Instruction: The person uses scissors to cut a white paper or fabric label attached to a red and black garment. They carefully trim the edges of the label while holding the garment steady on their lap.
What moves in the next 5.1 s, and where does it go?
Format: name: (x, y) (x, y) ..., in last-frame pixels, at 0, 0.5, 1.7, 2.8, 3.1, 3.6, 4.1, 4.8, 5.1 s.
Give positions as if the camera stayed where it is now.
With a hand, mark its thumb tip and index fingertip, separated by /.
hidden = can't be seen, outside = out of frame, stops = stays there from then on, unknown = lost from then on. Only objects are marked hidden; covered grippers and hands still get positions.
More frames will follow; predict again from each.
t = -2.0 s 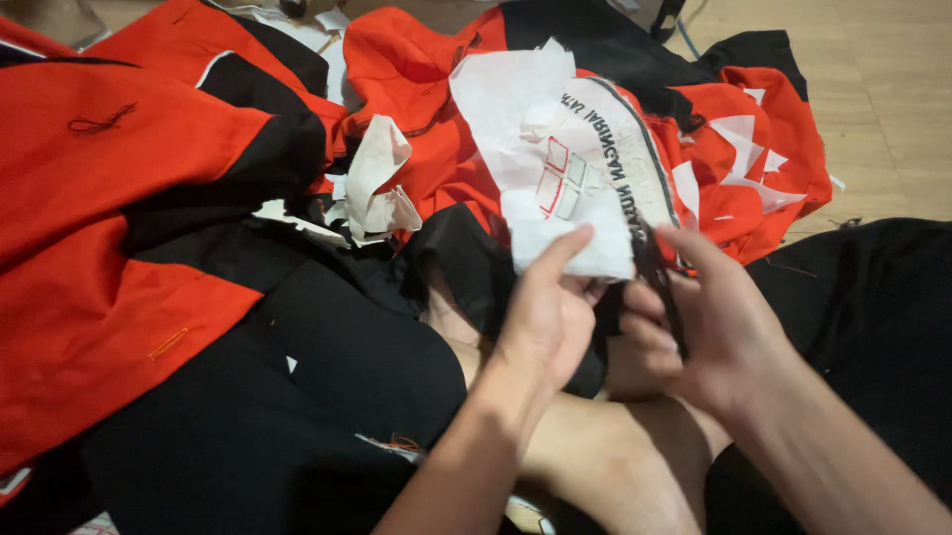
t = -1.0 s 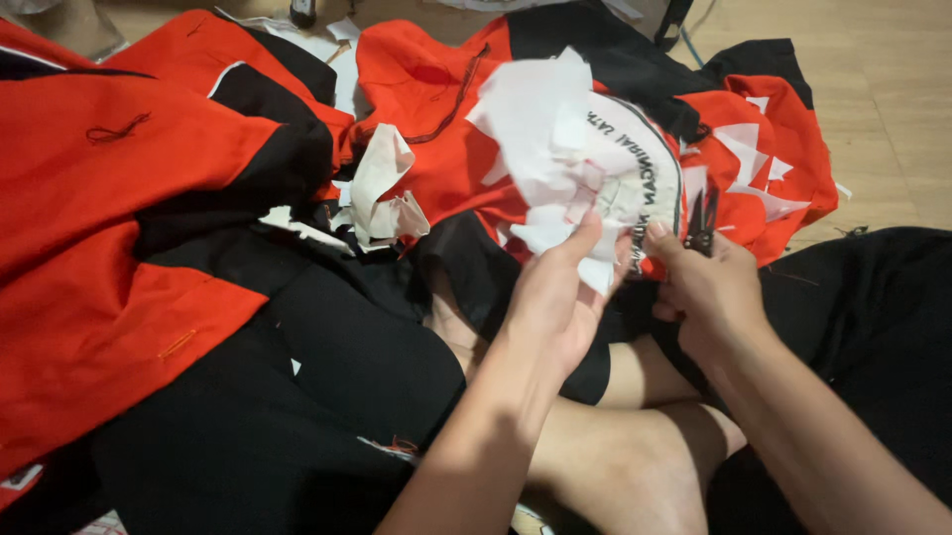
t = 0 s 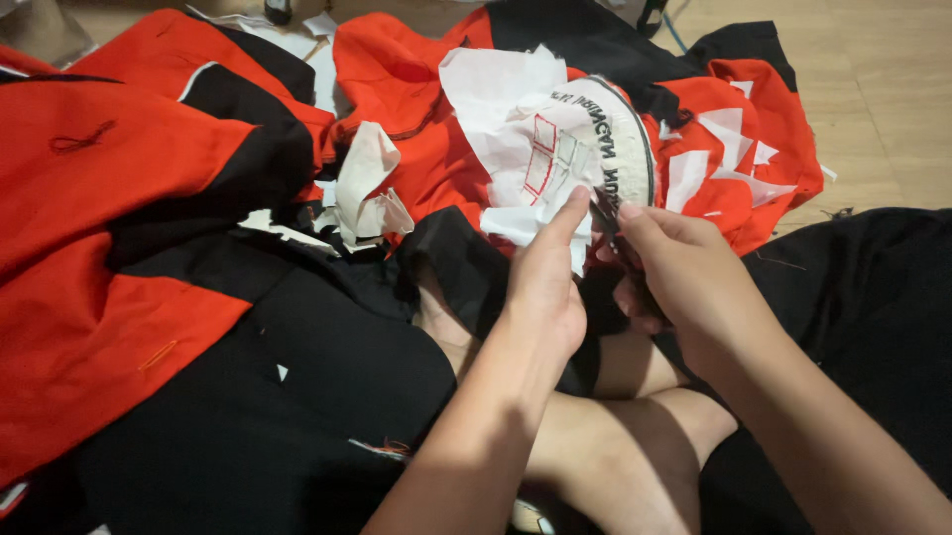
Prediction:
black thread snips: (622, 247) (627, 248) (627, 242) (691, 229) (695, 231) (668, 222) (682, 198) (684, 218) (684, 216)
left hand: (597, 177)/(584, 190) (578, 185)/(579, 199) (591, 211)/(584, 222) (600, 212)/(590, 228) (607, 214)/(600, 233) (600, 208)/(599, 215) (590, 221)/(620, 240) (582, 213)/(590, 224) (601, 198)/(602, 222)
right hand: (622, 210)/(600, 244) (616, 200)/(601, 235) (621, 207)/(611, 232) (642, 225)/(652, 255) (647, 236)/(656, 259) (623, 215)/(620, 238) (662, 192)/(685, 185) (640, 221)/(654, 233) (641, 223)/(653, 229)

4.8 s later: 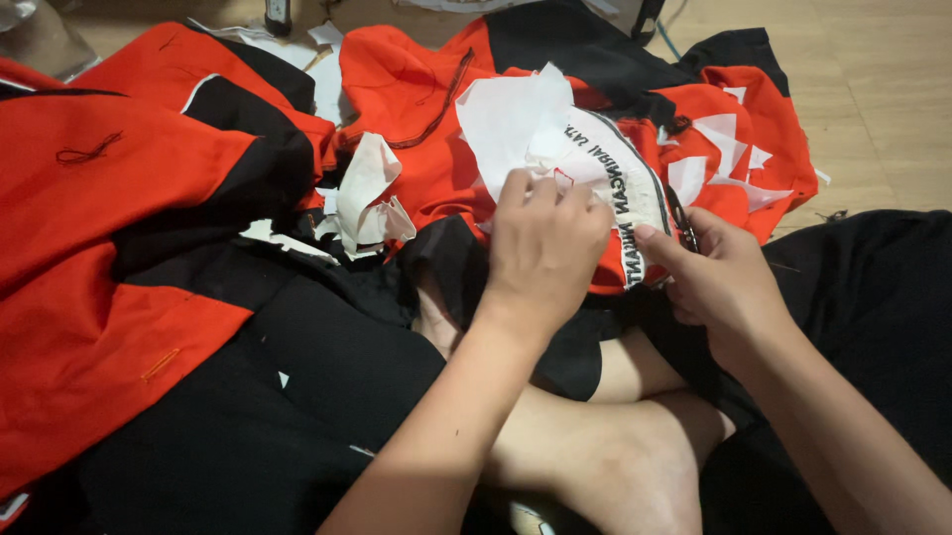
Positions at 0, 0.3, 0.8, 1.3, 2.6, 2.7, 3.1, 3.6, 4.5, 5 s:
black thread snips: (681, 223) (682, 221) (684, 217) (641, 230) (633, 235) (629, 239) (623, 233) stops
left hand: (581, 219)/(589, 230) (599, 204)/(601, 227) (596, 203)/(597, 228) (578, 200)/(586, 219) (598, 204)/(602, 202) (594, 224)/(601, 204) (585, 217)/(587, 202) (591, 222)/(587, 195) (585, 197)/(588, 202) (593, 206)/(591, 197)
right hand: (638, 227)/(652, 238) (640, 228)/(651, 234) (649, 232)/(674, 247) (627, 246)/(638, 214) (620, 248)/(624, 220) (616, 248)/(620, 232) (616, 245)/(623, 224) (617, 246)/(620, 224) (615, 238)/(624, 213) (613, 235)/(619, 208)

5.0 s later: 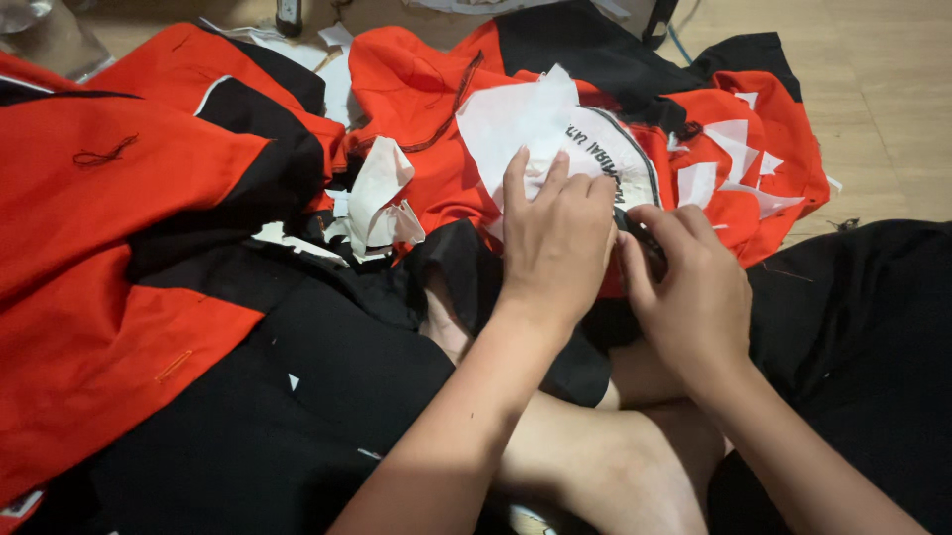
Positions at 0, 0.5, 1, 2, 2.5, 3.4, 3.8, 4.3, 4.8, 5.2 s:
black thread snips: (640, 236) (669, 238) (685, 214) (654, 240) (640, 239) (639, 239) (637, 231) (632, 231) (638, 229) (640, 236)
left hand: (603, 211)/(602, 202) (600, 211)/(592, 206) (620, 212)/(614, 225) (603, 222)/(601, 216) (596, 208)/(602, 217) (602, 206)/(611, 223) (602, 216)/(600, 226) (606, 219)/(598, 220) (605, 210)/(603, 219) (606, 234)/(547, 152)
right hand: (623, 240)/(629, 213) (642, 231)/(656, 202) (649, 220)/(673, 249) (626, 249)/(646, 210) (625, 250)/(635, 226) (633, 247)/(636, 222) (634, 252)/(640, 217) (633, 248)/(636, 222) (636, 243)/(642, 216) (629, 243)/(638, 214)

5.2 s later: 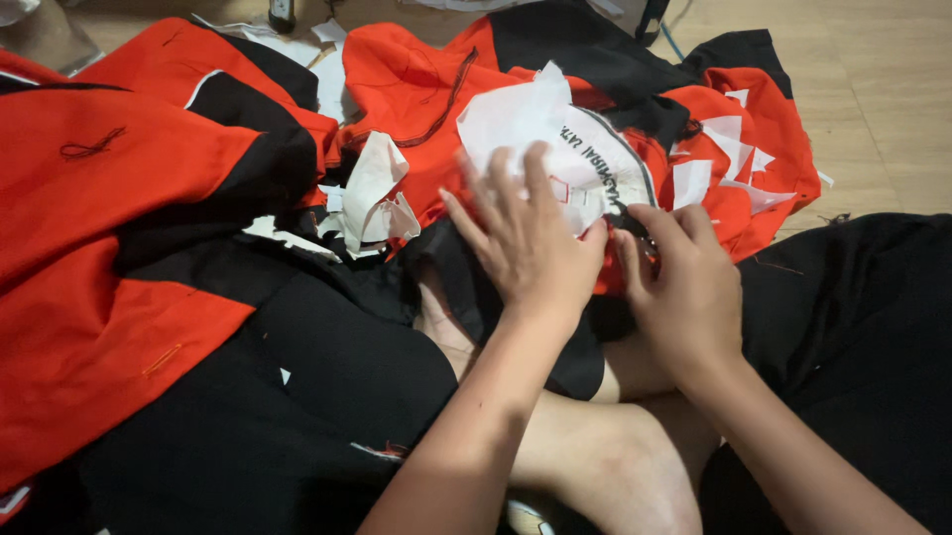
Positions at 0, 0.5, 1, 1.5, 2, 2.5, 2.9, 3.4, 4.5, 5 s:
black thread snips: (632, 232) (601, 233) (621, 225) (618, 233) (675, 224) (658, 218) (670, 233) (628, 238) (604, 214) (596, 218)
red and black garment with white label backing: (579, 143) (572, 147) (580, 148) (577, 147) (575, 146) (579, 147) (572, 151) (572, 150) (566, 155) (562, 154)
left hand: (598, 230)/(539, 147) (585, 245)/(512, 151) (597, 227)/(605, 202) (594, 218)/(585, 209) (588, 235)/(586, 211) (595, 211)/(592, 222) (576, 220)/(567, 217) (586, 223)/(579, 219) (573, 224)/(569, 226) (575, 222)/(562, 231)
right hand: (620, 238)/(630, 209) (600, 253)/(608, 222) (613, 238)/(629, 226) (611, 245)/(610, 223) (625, 208)/(655, 216) (628, 246)/(634, 252) (627, 243)/(637, 250) (617, 251)/(617, 214) (618, 217)/(585, 213) (599, 230)/(580, 219)

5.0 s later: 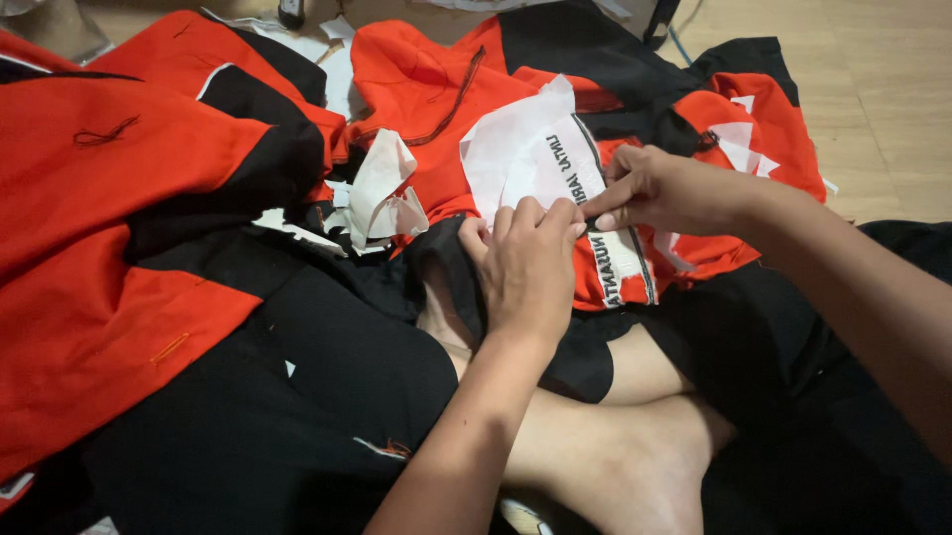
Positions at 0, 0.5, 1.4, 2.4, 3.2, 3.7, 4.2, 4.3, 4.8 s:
black thread snips: (599, 218) (598, 222) (685, 186) (685, 199) (679, 194) (652, 192) (689, 194) (688, 194) (681, 195)
red and black garment with white label backing: (568, 153) (569, 153) (591, 146) (586, 148) (587, 146) (581, 149) (589, 154) stops
left hand: (580, 222)/(566, 230) (580, 223)/(567, 227) (584, 207)/(555, 234) (592, 234)/(578, 220) (596, 230)/(595, 225) (579, 210)/(573, 202) (549, 219)/(561, 188) (608, 228)/(578, 203) (565, 204)/(556, 215)
right hand: (602, 230)/(583, 219) (607, 230)/(589, 214) (625, 200)/(637, 202) (623, 189)/(624, 205) (616, 192)/(622, 211) (610, 192)/(611, 207) (623, 189)/(622, 201) (628, 188)/(626, 203) (621, 186)/(624, 209)

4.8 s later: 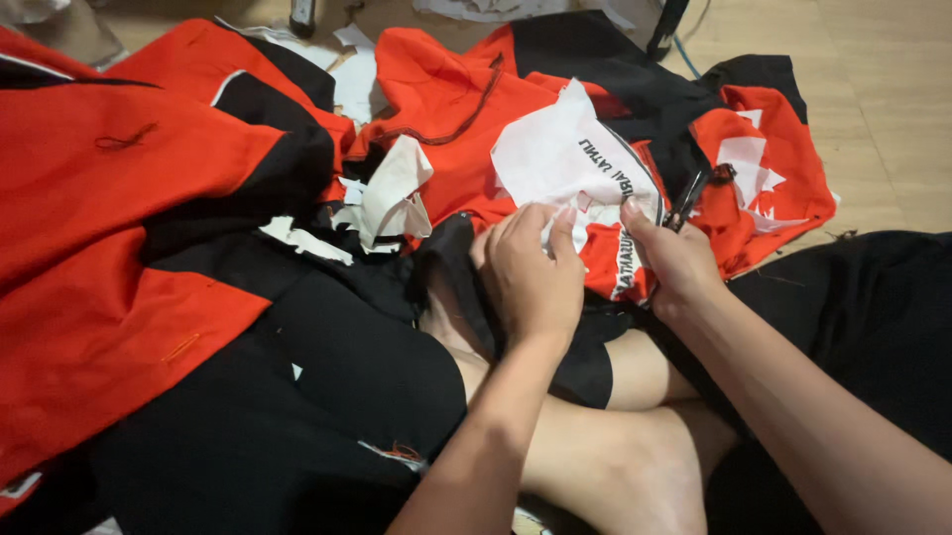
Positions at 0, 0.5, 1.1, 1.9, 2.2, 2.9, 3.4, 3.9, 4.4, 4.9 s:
black thread snips: (683, 205) (726, 206) (690, 222) (724, 183) (729, 181) (628, 215) (589, 264) (574, 233) (562, 239) (555, 235)
red and black garment with white label backing: (593, 160) (629, 157) (598, 157) (609, 153) (600, 148) (595, 160) stops
left hand: (568, 212)/(559, 224) (574, 220)/(579, 183) (566, 226)/(565, 225) (568, 190)/(544, 199) (588, 196)/(588, 220) (538, 240)/(558, 266) (541, 240)/(543, 268) (544, 222)/(552, 258) (538, 232)/(546, 267) (536, 236)/(539, 275)
right hand: (623, 195)/(627, 218) (659, 208)/(670, 221) (618, 209)/(630, 213) (674, 152)/(624, 183) (680, 164)/(641, 178) (611, 239)/(613, 205) (584, 288)/(576, 245) (575, 262)/(575, 216) (565, 265)/(562, 233) (567, 267)/(560, 228)

